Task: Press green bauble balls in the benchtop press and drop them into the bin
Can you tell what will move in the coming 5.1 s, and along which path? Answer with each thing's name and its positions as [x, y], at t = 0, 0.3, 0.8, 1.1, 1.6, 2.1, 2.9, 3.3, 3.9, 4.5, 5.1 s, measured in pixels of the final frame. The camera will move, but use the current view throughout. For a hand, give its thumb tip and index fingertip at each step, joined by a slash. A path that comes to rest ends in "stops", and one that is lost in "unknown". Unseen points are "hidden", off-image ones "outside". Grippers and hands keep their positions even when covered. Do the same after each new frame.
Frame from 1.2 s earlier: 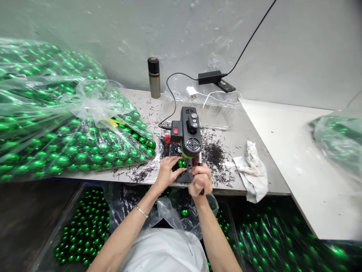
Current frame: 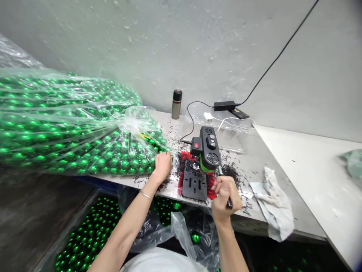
green bauble ball: hidden hidden [174, 162] [176, 170] [189, 177] [195, 181] [197, 181] [196, 181] [184, 198] hidden hidden
green bauble ball: hidden hidden hidden hidden hidden hidden hidden hidden [169, 167] [172, 166] [184, 172]
black-handled press lever: [227, 199] [227, 198] [226, 199] [225, 199] [225, 201] [226, 202] [217, 203] [212, 202] [233, 195] [229, 198] [228, 199]
left hand: [171, 157]/[170, 157] [174, 159]/[173, 157] [175, 160]/[177, 155] [179, 171]/[178, 162] [192, 179]/[189, 171] [198, 183]/[198, 176] [200, 184]/[197, 176] [199, 183]/[197, 176] [183, 188]/[182, 174] [176, 169]/[175, 163] [185, 171]/[184, 165]
right hand: [224, 183]/[216, 194] [224, 185]/[216, 195] [223, 185]/[214, 194] [223, 185]/[214, 195] [221, 186]/[214, 195] [220, 187]/[213, 196] [216, 197]/[207, 199] [211, 195]/[205, 198] [230, 177]/[219, 188] [227, 180]/[215, 190] [225, 183]/[215, 192]

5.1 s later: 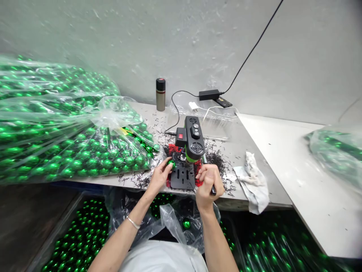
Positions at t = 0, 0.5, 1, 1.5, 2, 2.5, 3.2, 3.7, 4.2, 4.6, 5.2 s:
green bauble ball: [171, 165] [184, 171] [185, 171] [184, 171] [177, 182] hidden hidden hidden hidden hidden hidden
green bauble ball: hidden hidden hidden hidden hidden hidden hidden hidden [159, 151] [178, 166] [184, 170]
black-handled press lever: [212, 186] [210, 187] [204, 189] [200, 189] [216, 181] [212, 185] [211, 186] stops
clear plastic bin liner: [164, 217] [164, 217] [164, 217] [164, 217] [164, 217] [163, 223] stops
left hand: [172, 163]/[171, 157] [184, 173]/[184, 165] [187, 174]/[184, 166] [186, 174]/[184, 167] [178, 187]/[178, 175] [174, 230]/[175, 215] [156, 177]/[160, 179] [161, 149]/[157, 150] [158, 148]/[160, 142] [179, 167]/[179, 161] [185, 174]/[185, 166]
right hand: [209, 171]/[200, 181] [208, 174]/[199, 183] [202, 182]/[195, 187] [200, 184]/[193, 187] [211, 165]/[203, 175] [209, 170]/[201, 182] [207, 172]/[200, 183] stops

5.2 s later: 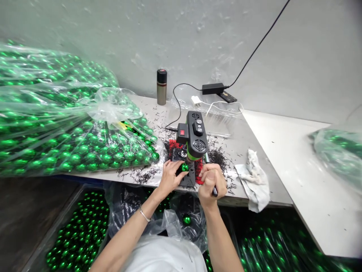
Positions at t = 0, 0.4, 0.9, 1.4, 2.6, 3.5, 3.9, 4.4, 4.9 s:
green bauble ball: [185, 167] [185, 168] [185, 169] [179, 181] hidden hidden hidden hidden hidden
green bauble ball: hidden hidden hidden hidden [172, 166] [185, 167] stops
black-handled press lever: [213, 187] [206, 188] [201, 188] [217, 184] [214, 186] [213, 186] [206, 189] [205, 189] [220, 180]
left hand: [186, 171]/[186, 163] [187, 172]/[186, 163] [187, 171]/[186, 163] [176, 178]/[175, 165] [175, 164]/[174, 159] [187, 171]/[186, 163] stops
right hand: [209, 172]/[202, 182] [205, 181]/[197, 186] [200, 181]/[195, 186] [214, 166]/[204, 177] [209, 172]/[203, 183] [208, 172]/[202, 184] [205, 180]/[197, 185] [204, 182]/[196, 186] [215, 168]/[206, 178]

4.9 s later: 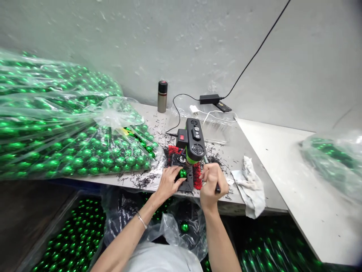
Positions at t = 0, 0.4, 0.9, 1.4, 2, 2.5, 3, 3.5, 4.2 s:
green bauble ball: [183, 174] [163, 211] hidden hidden hidden hidden hidden hidden hidden
green bauble ball: hidden hidden hidden [163, 165] [171, 168] [180, 170] [184, 173] [184, 174] [179, 177]
black-handled press lever: [215, 184] [211, 187] [209, 188] [209, 189] [218, 181] [218, 181] [209, 191] [202, 193] [216, 184]
left hand: [184, 178]/[183, 170] [165, 182]/[164, 171] [162, 154]/[158, 151] [164, 160]/[166, 158] [174, 165]/[171, 164] [181, 174]/[180, 166] [185, 177]/[183, 169] [185, 177]/[183, 169] [180, 182]/[179, 172]
right hand: [211, 172]/[203, 182] [209, 174]/[200, 184] [207, 175]/[199, 185] [206, 176]/[198, 186] [211, 164]/[206, 180] [212, 165]/[207, 180] [205, 179]/[198, 188] [201, 187]/[193, 190] [210, 170]/[202, 180]

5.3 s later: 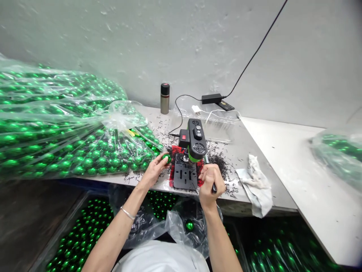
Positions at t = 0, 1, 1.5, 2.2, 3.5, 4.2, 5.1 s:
green bauble ball: [167, 159] [186, 171] [187, 172] [184, 173] hidden hidden hidden
black-handled press lever: [213, 184] [212, 185] [206, 190] [214, 187] [212, 184] [211, 187] [217, 173]
left hand: [169, 157]/[169, 153] [187, 174]/[187, 166] [188, 175]/[187, 167] [185, 176]/[183, 169] unknown
right hand: [209, 171]/[202, 180] [208, 172]/[201, 181] [204, 182]/[197, 187] [211, 174]/[202, 184] [205, 175]/[200, 181] [205, 175]/[201, 184] [216, 203]/[218, 194]

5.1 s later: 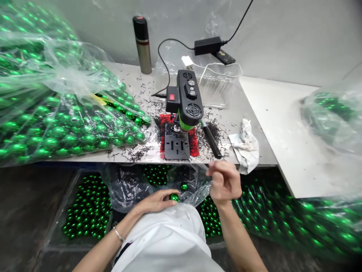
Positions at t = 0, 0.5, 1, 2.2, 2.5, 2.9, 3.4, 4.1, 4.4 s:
green bauble ball: [175, 198] [173, 193] [155, 172] [176, 142] [177, 141] [179, 143] [178, 143] [179, 142] [170, 155]
black-handled press lever: [212, 142] [212, 142] [212, 142] [210, 146] [209, 145] [218, 144] [199, 157] [201, 157] [213, 151]
left hand: [177, 202]/[181, 194] [175, 197]/[178, 188] [152, 172]/[158, 163] [178, 144]/[177, 138] [180, 144]/[179, 137] [182, 145]/[180, 138] [182, 146]/[180, 138] [182, 145]/[181, 137] [172, 157]/[166, 140]

